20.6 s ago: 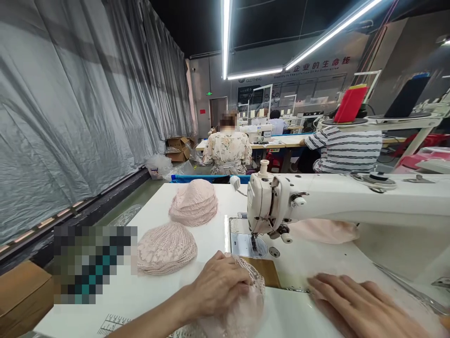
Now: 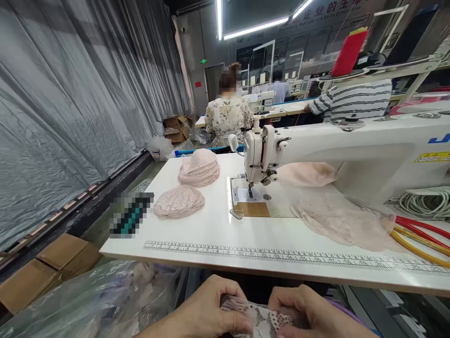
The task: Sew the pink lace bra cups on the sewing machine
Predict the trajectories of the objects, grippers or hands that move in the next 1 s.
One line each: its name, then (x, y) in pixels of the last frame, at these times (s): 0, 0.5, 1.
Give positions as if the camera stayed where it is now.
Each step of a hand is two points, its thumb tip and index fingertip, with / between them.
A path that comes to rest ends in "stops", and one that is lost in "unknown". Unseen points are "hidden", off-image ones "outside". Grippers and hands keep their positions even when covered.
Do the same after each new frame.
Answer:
pink lace bra cup: (257, 319) (248, 301) (221, 237)
left hand: (254, 334)/(244, 320) (252, 312)/(235, 302) (239, 215)/(229, 216)

